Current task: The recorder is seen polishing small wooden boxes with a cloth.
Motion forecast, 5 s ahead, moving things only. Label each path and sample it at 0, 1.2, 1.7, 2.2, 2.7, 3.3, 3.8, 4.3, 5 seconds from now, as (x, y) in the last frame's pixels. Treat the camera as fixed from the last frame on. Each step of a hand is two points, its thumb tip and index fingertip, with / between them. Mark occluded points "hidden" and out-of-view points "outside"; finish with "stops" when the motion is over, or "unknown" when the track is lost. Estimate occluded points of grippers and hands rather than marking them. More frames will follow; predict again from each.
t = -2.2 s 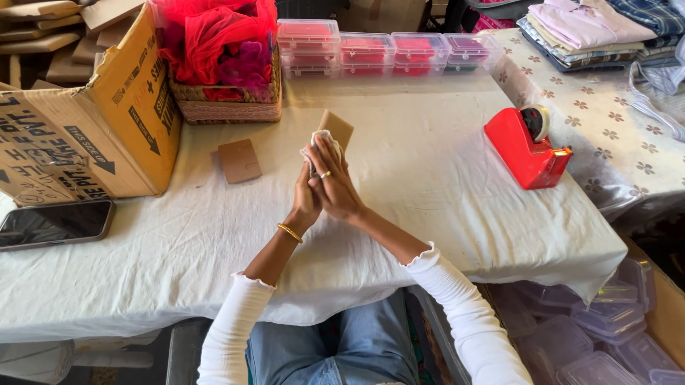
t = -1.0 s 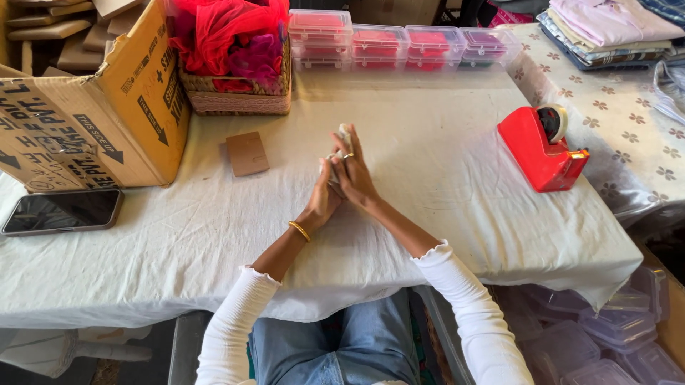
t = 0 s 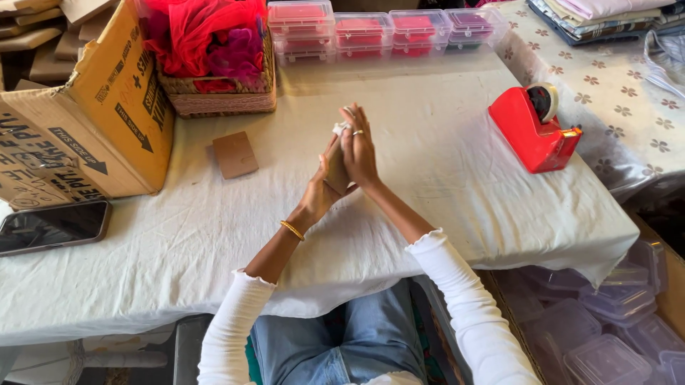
flat brown wooden box: (338, 166) (337, 161) (319, 162) (302, 158) (317, 148) (321, 156) (337, 164) (311, 139) (350, 174)
white polishing cloth: (342, 128) (348, 122) (316, 130) (296, 139) (305, 136) (363, 116) (343, 130) (297, 145) (357, 131)
left hand: (316, 151)/(336, 137) (334, 166)/(330, 148) (311, 154)/(312, 145) (295, 154)/(293, 145) (288, 152)/(304, 141) (306, 150)/(308, 146) (312, 152)/(336, 140) (296, 153)/(314, 142) (352, 176)/(350, 150)
right hand: (347, 128)/(343, 109) (363, 121)/(363, 103) (330, 155)/(317, 133) (315, 167)/(302, 144) (302, 182)/(298, 150) (360, 126)/(370, 110) (337, 141)/(332, 117) (305, 179)/(298, 143) (364, 120)/(358, 127)

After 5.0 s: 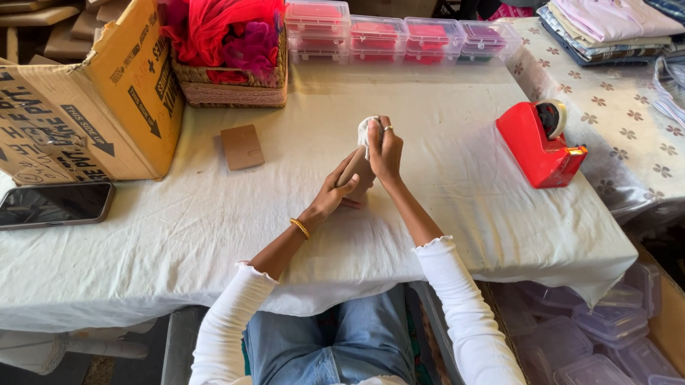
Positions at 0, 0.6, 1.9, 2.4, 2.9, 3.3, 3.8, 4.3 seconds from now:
flat brown wooden box: (358, 174) (347, 172) (295, 137) (336, 149) (350, 169) (318, 142) (297, 137) (294, 133)
white polishing cloth: (367, 133) (348, 131) (321, 140) (343, 142) (353, 126) (321, 139) (309, 151) (305, 157)
left hand: (360, 176)/(359, 150) (337, 163)/(337, 145) (298, 149)/(296, 140) (336, 160)/(332, 141) (336, 159)/(352, 154) (304, 150)/(324, 144) (272, 144)/(302, 141) (286, 142)/(289, 131)
right hand: (375, 122)/(368, 129) (355, 135)/(352, 114) (328, 158)/(323, 134) (353, 146)/(342, 136) (359, 135)/(363, 110) (325, 160)/(316, 136) (312, 175)/(293, 150) (317, 170)/(303, 145)

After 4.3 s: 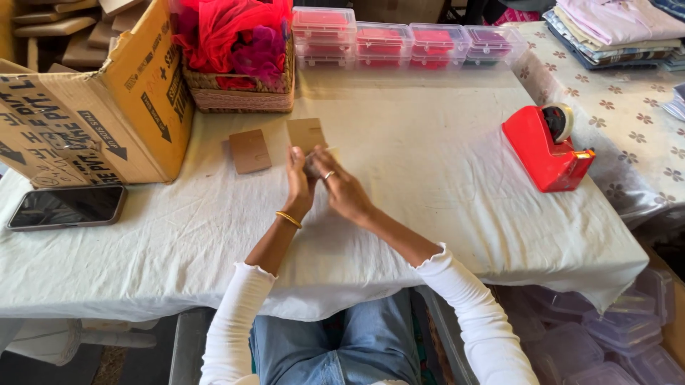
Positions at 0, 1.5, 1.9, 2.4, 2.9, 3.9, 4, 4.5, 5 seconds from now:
flat brown wooden box: (306, 139) (303, 147) (297, 150) (307, 154) (350, 166) (335, 161) (336, 160) (345, 157) (336, 168)
white polishing cloth: (317, 163) (335, 150) (321, 160) (339, 151) (365, 135) (345, 140) (347, 140) (362, 137) (342, 154)
left hand: (298, 148)/(301, 137) (311, 150)/(301, 148) (311, 157)/(310, 156) (322, 159)/(321, 157) (349, 172)/(346, 165) (338, 164)/(334, 152) (338, 165)/(336, 151) (337, 168)/(335, 154) (327, 167)/(331, 163)
right hand: (328, 176)/(314, 151) (341, 155)/(338, 132) (331, 168)/(330, 142) (343, 161)/(345, 136) (371, 140)/(368, 117) (354, 145)/(348, 129) (360, 145)/(353, 130) (376, 140)/(374, 130) (348, 163)/(333, 145)

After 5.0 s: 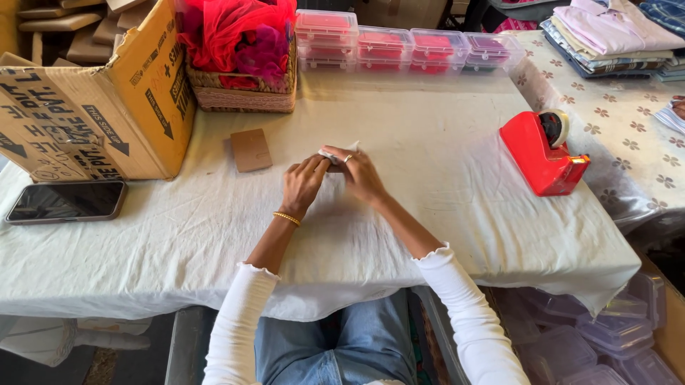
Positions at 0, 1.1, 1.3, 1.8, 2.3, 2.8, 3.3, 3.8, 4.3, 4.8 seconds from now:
flat brown wooden box: (333, 165) (340, 167) (339, 170) (343, 160) (414, 134) stops
flat brown wooden box: (250, 150) (250, 150) (250, 150) (250, 150) (251, 141) (288, 128) (359, 148) (347, 167) (341, 156) (341, 157)
white polishing cloth: (337, 153) (344, 150) (329, 147) (352, 150) (446, 129) (398, 117) (335, 137) (351, 147) stops
left hand: (322, 165)/(326, 161) (320, 166)/(331, 146) (321, 166)/(331, 145) (323, 160)/(319, 139) (275, 151)/(237, 133) (290, 139)/(269, 128) (319, 150)/(336, 150) (356, 182)/(335, 155) (337, 179)/(320, 142) (335, 177)/(328, 141)
right hand: (343, 162)/(328, 143) (355, 153)/(343, 142) (346, 159)/(335, 147) (348, 163)/(348, 145) (431, 124)/(451, 119) (377, 133)/(401, 107) (332, 148)/(324, 129) (348, 144)/(349, 131) (361, 148)/(355, 135) (357, 148)/(349, 130)

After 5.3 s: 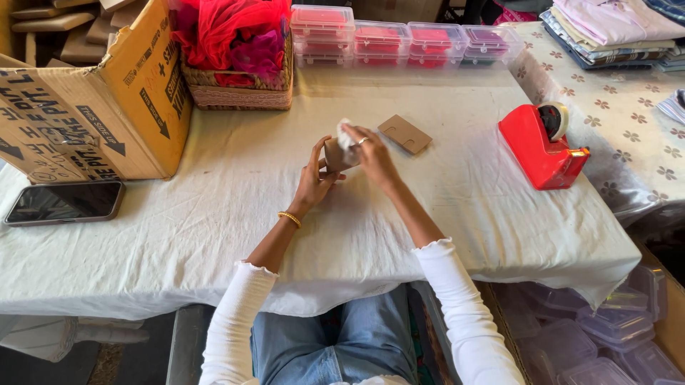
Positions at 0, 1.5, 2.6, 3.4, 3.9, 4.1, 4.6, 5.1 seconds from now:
flat brown wooden box: (339, 155) (335, 143) (335, 134) (364, 156) (347, 161) (361, 160) (345, 157) (306, 130)
white polishing cloth: (348, 140) (322, 144) (341, 121) (369, 122) (347, 131) (368, 119) (344, 134) (317, 144)
left hand: (337, 172)/(327, 135) (304, 149)/(329, 142) (320, 131)/(342, 123) (350, 144)/(365, 137) (335, 143)/(351, 136) (349, 146)/(361, 138) (334, 143)/(355, 140) (289, 143)/(310, 132)
right hand: (355, 146)/(342, 127) (326, 167)/(321, 135) (346, 128)/(337, 103) (375, 121)/(376, 99) (353, 127)/(349, 105) (371, 120)/(373, 102) (346, 135)/(338, 114) (312, 165)/(294, 143)

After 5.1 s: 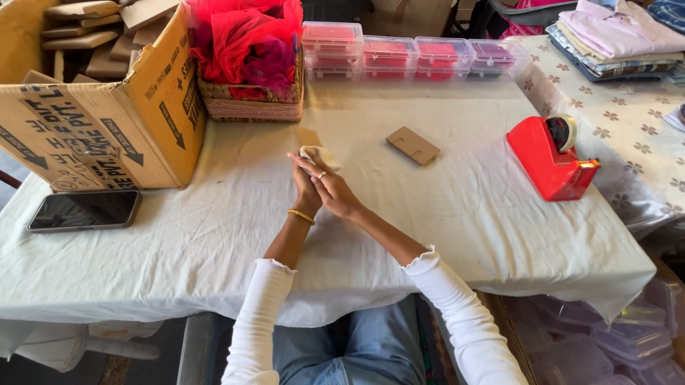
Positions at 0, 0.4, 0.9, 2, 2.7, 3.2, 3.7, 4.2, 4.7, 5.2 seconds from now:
flat brown wooden box: (309, 144) (364, 174) (323, 144) (310, 151) (323, 140) (361, 162) (351, 174) (341, 186) (347, 190) (349, 191)
white polishing cloth: (319, 158) (369, 136) (322, 164) (320, 164) (333, 156) (374, 138) (369, 140) (346, 175) (350, 168) (354, 165)
left hand: (293, 157)/(313, 146) (352, 161)/(366, 155) (307, 153)/(329, 146) (293, 154)/(320, 150) (315, 150)/(325, 152) (354, 163)/(358, 156) (339, 176)/(339, 175) unknown
right hand: (315, 179)/(297, 157) (375, 133)/(370, 118) (325, 176)/(316, 146) (322, 178)/(316, 153) (335, 163)/(328, 140) (378, 134)/(381, 117) (369, 143)/(372, 126) (337, 163)/(340, 159) (351, 178)/(352, 163) (334, 201)/(355, 156)

